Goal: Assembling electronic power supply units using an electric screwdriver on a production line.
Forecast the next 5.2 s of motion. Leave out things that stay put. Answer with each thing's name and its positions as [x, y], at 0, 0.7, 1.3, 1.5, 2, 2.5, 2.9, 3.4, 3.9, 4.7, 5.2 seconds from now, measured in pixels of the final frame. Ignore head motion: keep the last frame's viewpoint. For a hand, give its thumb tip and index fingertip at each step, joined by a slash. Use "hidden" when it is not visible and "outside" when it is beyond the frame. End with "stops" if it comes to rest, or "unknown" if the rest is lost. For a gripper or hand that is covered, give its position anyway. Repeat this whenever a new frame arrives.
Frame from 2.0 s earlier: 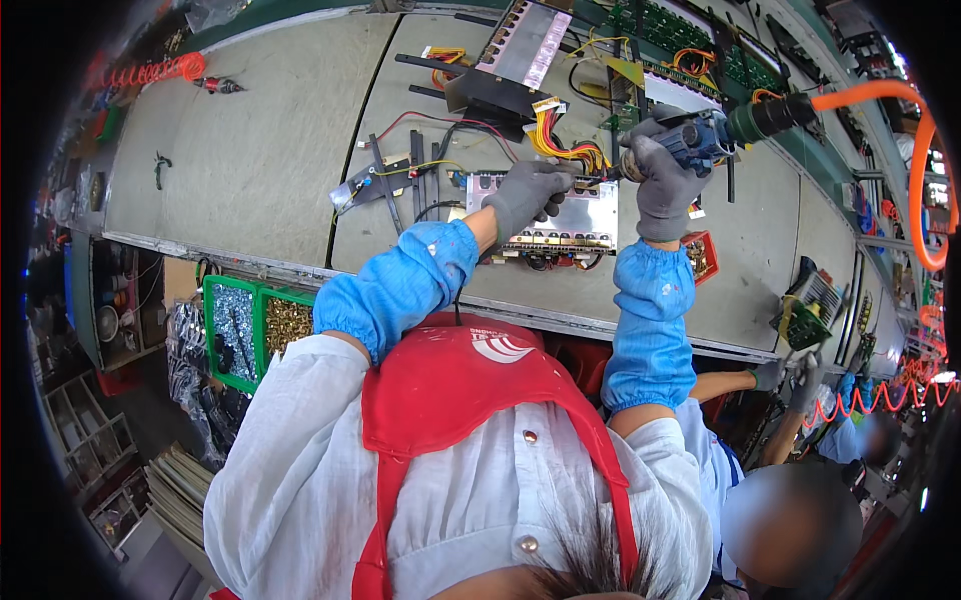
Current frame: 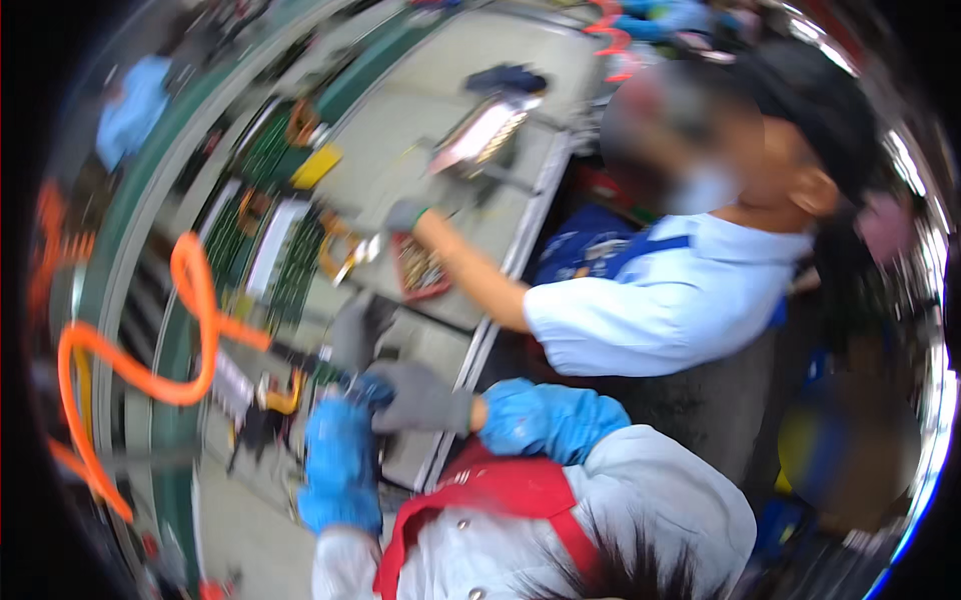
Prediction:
blue and green power screwdriver with orange hose: [342, 381] [331, 324] [316, 272] [319, 278] [321, 288] [316, 325] [311, 320] [305, 318] [306, 317] [314, 340] [307, 355]
silver power supply unit with circuit board: hidden [344, 419] [342, 429] [341, 429] [340, 426] [338, 430] [339, 431] [337, 432] [332, 445] [333, 449] [331, 454]
left hand: [370, 302]/[378, 302] [380, 382]/[368, 373] [384, 384]/[370, 375] [387, 384]/[371, 374] [387, 381]/[374, 374] [388, 384]/[373, 374] [387, 381]/[372, 371] [384, 376]/[371, 372] [377, 381]/[371, 369] [363, 406]/[359, 400] [373, 410]/[367, 402]
right hand: [377, 423]/[366, 391] [337, 371]/[334, 332] [307, 333]/[301, 302] [312, 339]/[303, 308] [313, 345]/[301, 312] [317, 379]/[293, 348] [310, 374]/[293, 344] [304, 373]/[286, 342] [296, 375]/[280, 337] [311, 392]/[291, 357] [312, 410]/[291, 383]

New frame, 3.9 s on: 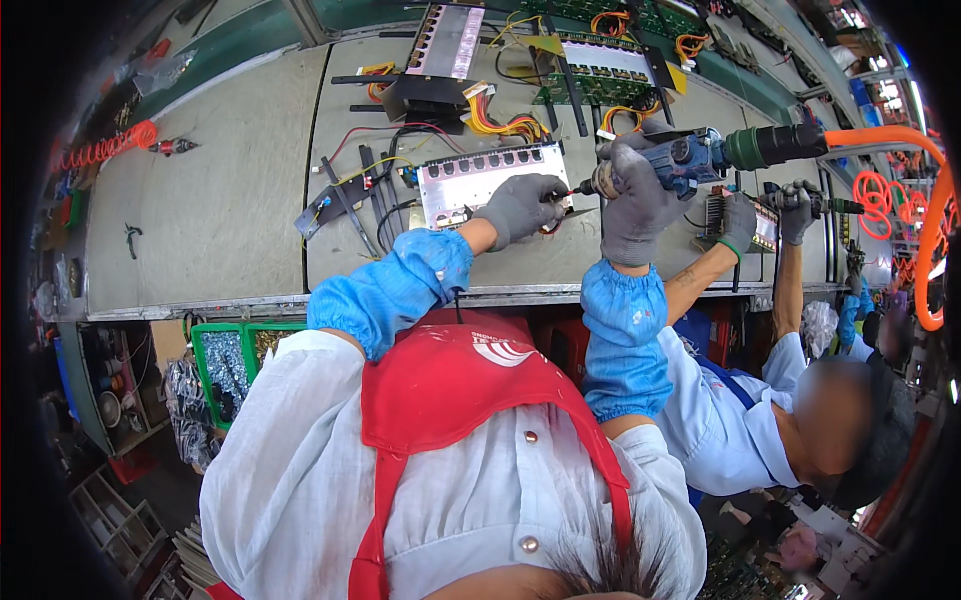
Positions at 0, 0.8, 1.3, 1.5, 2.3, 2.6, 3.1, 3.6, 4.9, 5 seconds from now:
blue and green power screwdriver with orange hose: [695, 157] [649, 157] [627, 150] [626, 148] [636, 161] [621, 160] [616, 162] [597, 159] stops
thin black strap: [456, 300] [452, 289] [451, 290] [451, 288] [440, 278] [436, 281] [437, 289] [438, 290] hidden hidden
left hand: [560, 210]/[559, 197] [520, 203]/[515, 195] [523, 214]/[519, 204] [522, 213]/[520, 203] [480, 169]/[488, 176] [488, 184]/[490, 192] [498, 207]/[497, 204] [497, 219]/[500, 211] [512, 217]/[496, 213] [478, 211]/[479, 193]
right hand: [623, 148]/[648, 123] [585, 160]/[604, 129] [556, 163]/[574, 133] [556, 160]/[576, 130] [556, 166]/[586, 129] [544, 165]/[573, 130] [536, 176]/[558, 134] [526, 176]/[550, 135] [565, 171]/[580, 156] [493, 168]/[510, 157]

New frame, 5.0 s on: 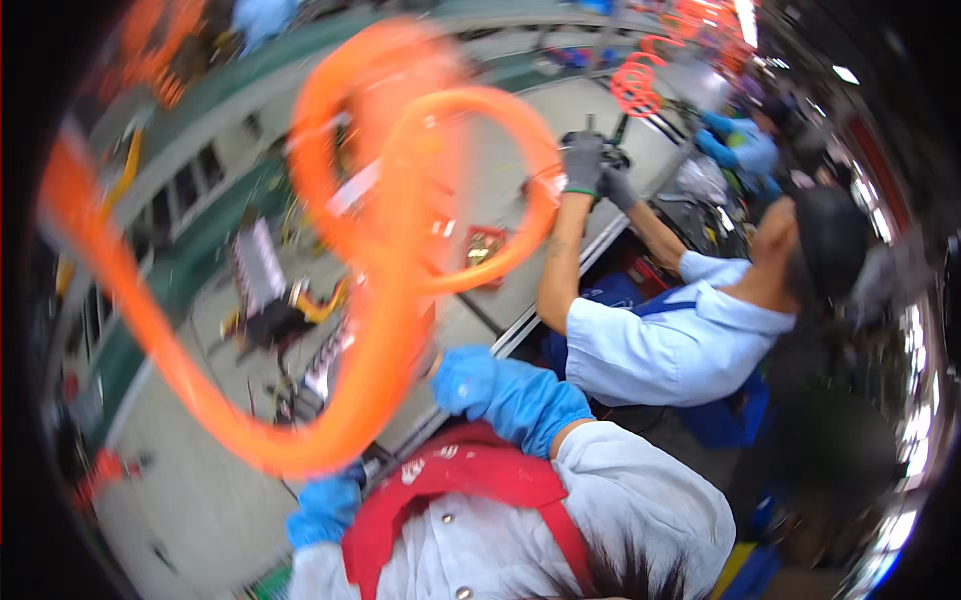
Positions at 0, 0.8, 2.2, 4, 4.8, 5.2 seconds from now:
blue and green power screwdriver with orange hose: [405, 275] [370, 288] [356, 292] [375, 253] [347, 291] [344, 298]
silver power supply unit with circuit board: [333, 364] [352, 367] [354, 358] stops
thin black strap: hidden hidden [366, 439] [367, 430] [390, 442] [401, 448]
left hand: [375, 365]/[367, 350] [334, 369]/[333, 358] [365, 389]/[362, 385] [354, 368]/[355, 364] [371, 458]/[362, 466] [363, 398]/[352, 385]
right hand: [349, 332]/[356, 315] [352, 323]/[355, 288] [339, 342]/[324, 309] [336, 309]/[336, 273] [318, 345]/[312, 310] [316, 349]/[311, 311]

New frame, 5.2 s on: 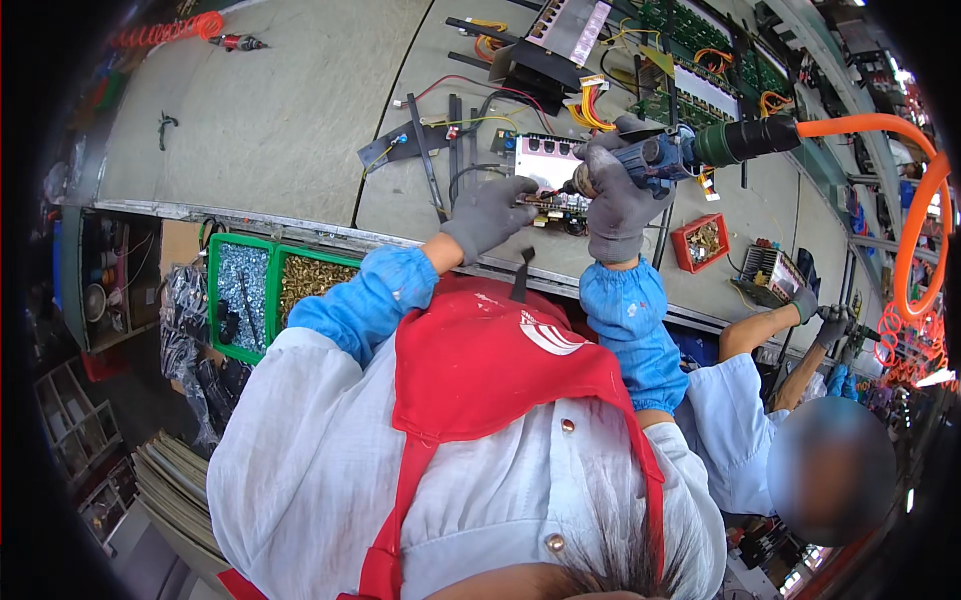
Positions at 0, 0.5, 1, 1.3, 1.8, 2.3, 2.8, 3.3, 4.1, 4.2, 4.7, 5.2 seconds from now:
blue and green power screwdriver with orange hose: [671, 154] [659, 159] [632, 154] [627, 138] [646, 152] [665, 151] [622, 148] [642, 147] [707, 153] [722, 142] [667, 161] [633, 234]
left hand: [533, 211]/[531, 189] [534, 213]/[536, 191] [536, 212]/[538, 190] [534, 213]/[537, 188] [534, 213]/[538, 189] [538, 212]/[540, 189] [535, 214]/[537, 190] [535, 211]/[539, 191] [555, 187]/[557, 183] [553, 179]/[555, 184] [616, 165]/[621, 164] [733, 221]/[711, 224]
right hand: [595, 149]/[625, 121] [584, 166]/[605, 127] [570, 176]/[581, 132] [563, 167]/[573, 122] [574, 163]/[591, 125] [585, 158]/[607, 121] [561, 180]/[569, 132] [573, 158]/[589, 121] [656, 148]/[677, 132] [663, 144]/[689, 125] [623, 206]/[642, 172] [611, 267]/[641, 238]

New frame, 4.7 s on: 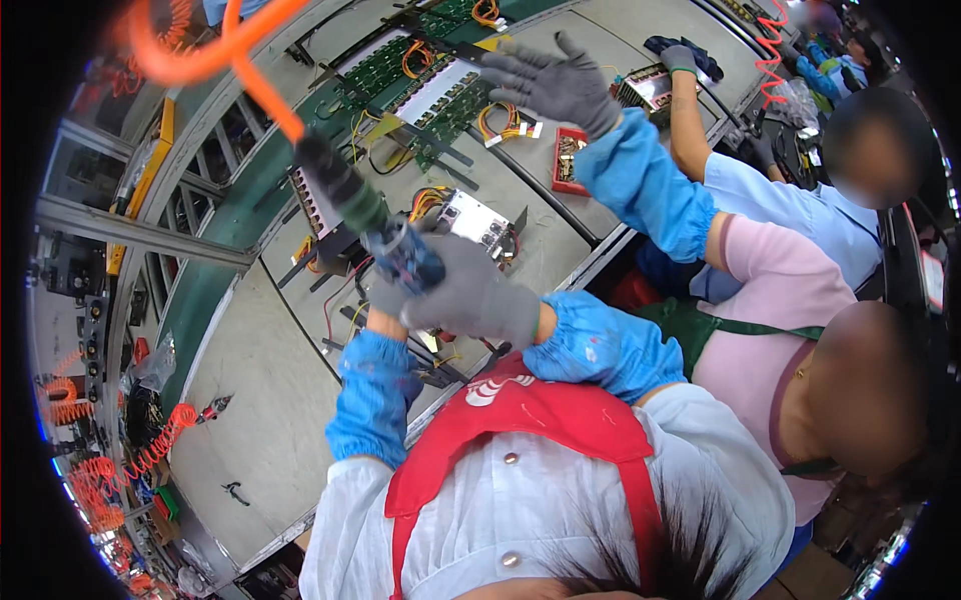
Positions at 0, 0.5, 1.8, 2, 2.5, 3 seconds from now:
blue and green power screwdriver with orange hose: [393, 243] [472, 275] [468, 419] [476, 421] [471, 407] [459, 377]
left hand: [437, 234]/[443, 225] [557, 126]/[558, 145] [408, 329]/[367, 353] [409, 326]/[359, 344] [397, 339]/[374, 343] [368, 328]/[355, 325]
right hand: [407, 307]/[399, 266] [487, 312]/[481, 269] [506, 443]/[489, 412] [512, 443]/[497, 411] [512, 426]/[495, 394] [492, 400]/[489, 377]

